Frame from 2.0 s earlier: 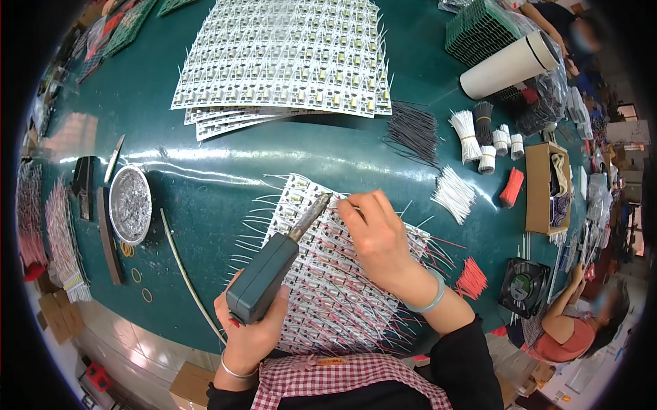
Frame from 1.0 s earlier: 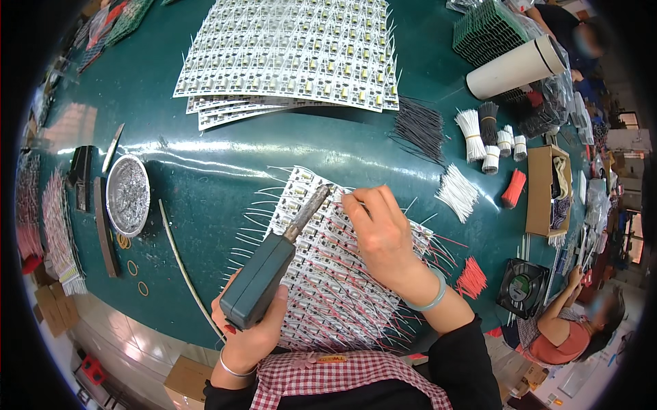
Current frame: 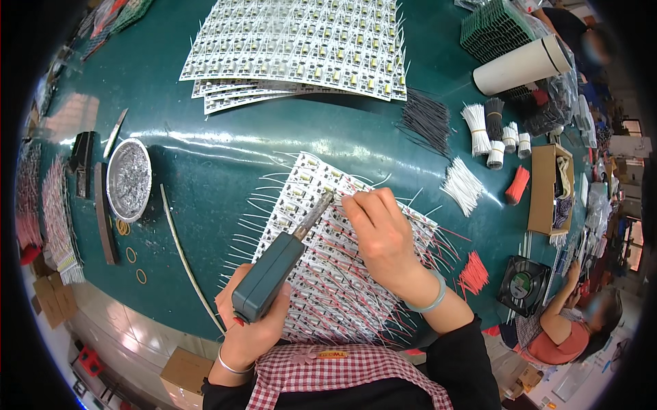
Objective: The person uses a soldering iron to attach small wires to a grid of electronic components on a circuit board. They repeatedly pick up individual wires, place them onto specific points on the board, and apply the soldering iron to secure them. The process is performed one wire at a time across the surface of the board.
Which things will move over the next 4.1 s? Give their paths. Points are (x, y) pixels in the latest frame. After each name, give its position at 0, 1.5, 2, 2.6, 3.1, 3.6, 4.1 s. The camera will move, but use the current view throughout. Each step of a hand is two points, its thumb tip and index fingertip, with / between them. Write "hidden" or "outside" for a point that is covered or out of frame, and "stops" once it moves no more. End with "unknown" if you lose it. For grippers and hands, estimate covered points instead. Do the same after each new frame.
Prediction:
dark green soldering gun: (274, 266) (266, 281) (269, 279) (264, 282) (268, 278) (111, 271) (263, 284)
left hand: (283, 286)/(274, 274) (276, 300)/(266, 285) (276, 298)/(267, 291) (274, 299)/(266, 286) (273, 297)/(263, 288) (141, 287)/(122, 272) (276, 302)/(263, 288)
right hand: (356, 223)/(350, 199) (353, 236)/(341, 212) (353, 234)/(342, 212) (351, 234)/(342, 212) (349, 232)/(341, 214) (352, 234)/(343, 216) (355, 233)/(342, 214)

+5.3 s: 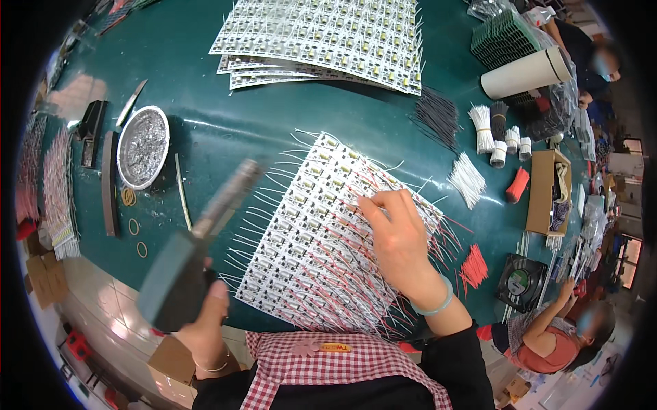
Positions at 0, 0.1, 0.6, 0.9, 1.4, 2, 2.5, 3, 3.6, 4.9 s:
dark green soldering gun: (182, 269) (214, 271) (259, 272) (270, 272) (274, 271) (262, 275) (250, 272) (245, 278) (261, 282) (256, 285)
left hand: (203, 279)/(177, 252) (241, 291)/(220, 262) (274, 292)/(264, 275) (277, 292)/(270, 279) (279, 287)/(272, 280) (275, 291)/(268, 279) (265, 289)/(257, 277) (263, 294)/(249, 280) (269, 299)/(263, 287) (269, 300)/(261, 288)
right hand: (376, 223)/(368, 200) (401, 238)/(394, 215) (355, 228)/(348, 208) (354, 227)/(346, 208) (355, 228)/(346, 207) (355, 226)/(346, 205) (375, 238)/(365, 217) (354, 244)/(344, 226) (347, 239)/(340, 221) (353, 235)/(344, 220)

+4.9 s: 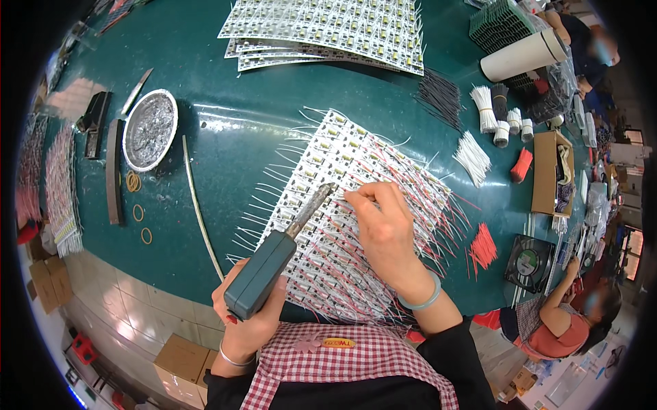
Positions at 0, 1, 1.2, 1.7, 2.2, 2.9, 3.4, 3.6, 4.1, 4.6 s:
dark green soldering gun: (266, 264) (263, 275) (268, 272) (266, 273) (257, 275) (250, 285) (259, 282) (261, 282) (250, 288) (242, 287)
left hand: (279, 281)/(271, 267) (274, 289)/(266, 279) (277, 289)/(269, 279) (274, 287)/(267, 281) (271, 291)/(260, 279) (263, 299)/(254, 288) (267, 297)/(261, 291) (268, 296)/(262, 290) (262, 299)/(255, 288) (259, 301)/(248, 290)
right hand: (363, 212)/(353, 196) (348, 223)/(344, 212) (349, 222)/(343, 212) (350, 223)/(343, 212) (356, 223)/(348, 211) (343, 234)/(335, 224) (346, 237)/(334, 223) (345, 237)/(334, 224) (345, 236)/(334, 222) (378, 254)/(371, 241)

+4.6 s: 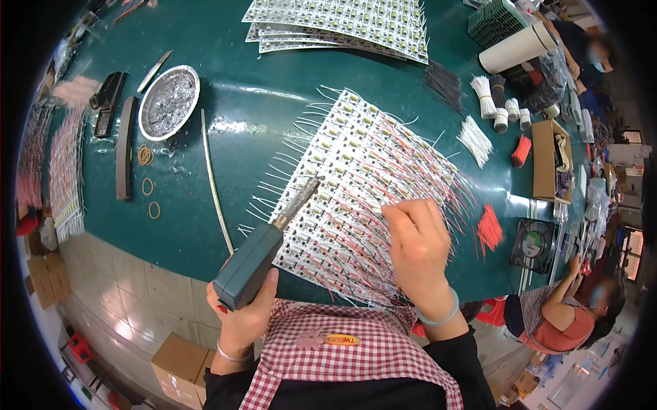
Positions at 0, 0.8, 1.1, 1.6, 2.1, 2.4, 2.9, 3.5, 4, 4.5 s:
dark green soldering gun: (255, 258) (252, 266) (248, 268) (256, 270) (266, 268) (270, 266) (255, 269) (248, 269) (256, 279) (252, 277)
left hand: (272, 274)/(261, 262) (269, 282)/(259, 268) (266, 284)/(253, 270) (270, 284)/(259, 272) (277, 283)/(269, 274) (278, 283)/(271, 273) (273, 285)/(262, 272) (268, 288)/(254, 276) (269, 295)/(258, 282) (268, 295)/(256, 283)
right hand: (394, 225)/(388, 210) (353, 228)/(339, 210) (357, 233)/(345, 216) (353, 220)/(344, 211) (349, 218)/(343, 209) (350, 219)/(343, 208) (347, 217)/(342, 207) (380, 243)/(375, 230) (340, 227)/(335, 220) (344, 232)/(333, 217)

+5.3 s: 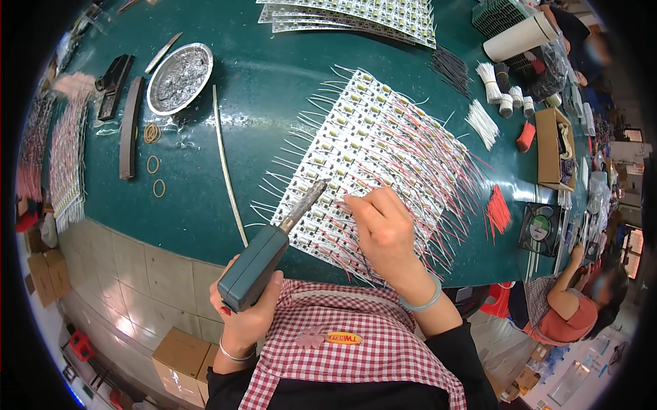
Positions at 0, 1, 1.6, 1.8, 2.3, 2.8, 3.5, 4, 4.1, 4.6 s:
dark green soldering gun: (260, 259) (276, 258) (261, 263) (262, 264) (259, 267) (267, 271) (254, 271) (263, 271) (264, 271) (269, 271)
left hand: (276, 275)/(264, 260) (284, 274)/(276, 263) (278, 279)/(266, 264) (280, 280)/(269, 264) (275, 285)/(264, 268) (278, 287)/(268, 274) (270, 288)/(260, 276) (275, 287)/(266, 276) stops
right hand: (358, 212)/(351, 199) (361, 209)/(351, 197) (360, 212)/(351, 196) (360, 211)/(351, 197) (367, 228)/(363, 219) (351, 220)/(345, 211) stops

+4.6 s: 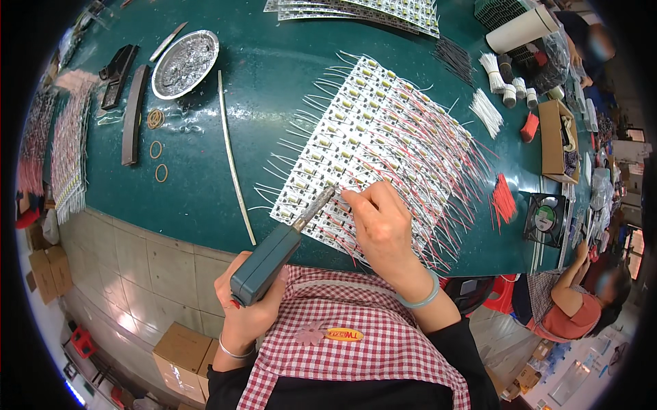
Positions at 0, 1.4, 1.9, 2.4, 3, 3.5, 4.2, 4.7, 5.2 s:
dark green soldering gun: (272, 256) (256, 266) (265, 270) (266, 270) (263, 270) (266, 267) (143, 211) (250, 280) (265, 284)
left hand: (280, 270)/(273, 261) (272, 283)/(262, 267) (275, 284)/(266, 273) (277, 283)/(269, 274) (275, 285)/(267, 274) (275, 281)/(267, 273) (177, 231)/(156, 210) (270, 297)/(258, 282) (278, 298)/(268, 287)
right hand: (356, 205)/(349, 194) (352, 220)/(346, 212) (350, 215)/(343, 208) (349, 213)/(343, 207) (349, 213)/(342, 207) (348, 214)/(340, 207) (354, 218)/(345, 210) (348, 236)/(346, 231) (345, 226)/(340, 221)

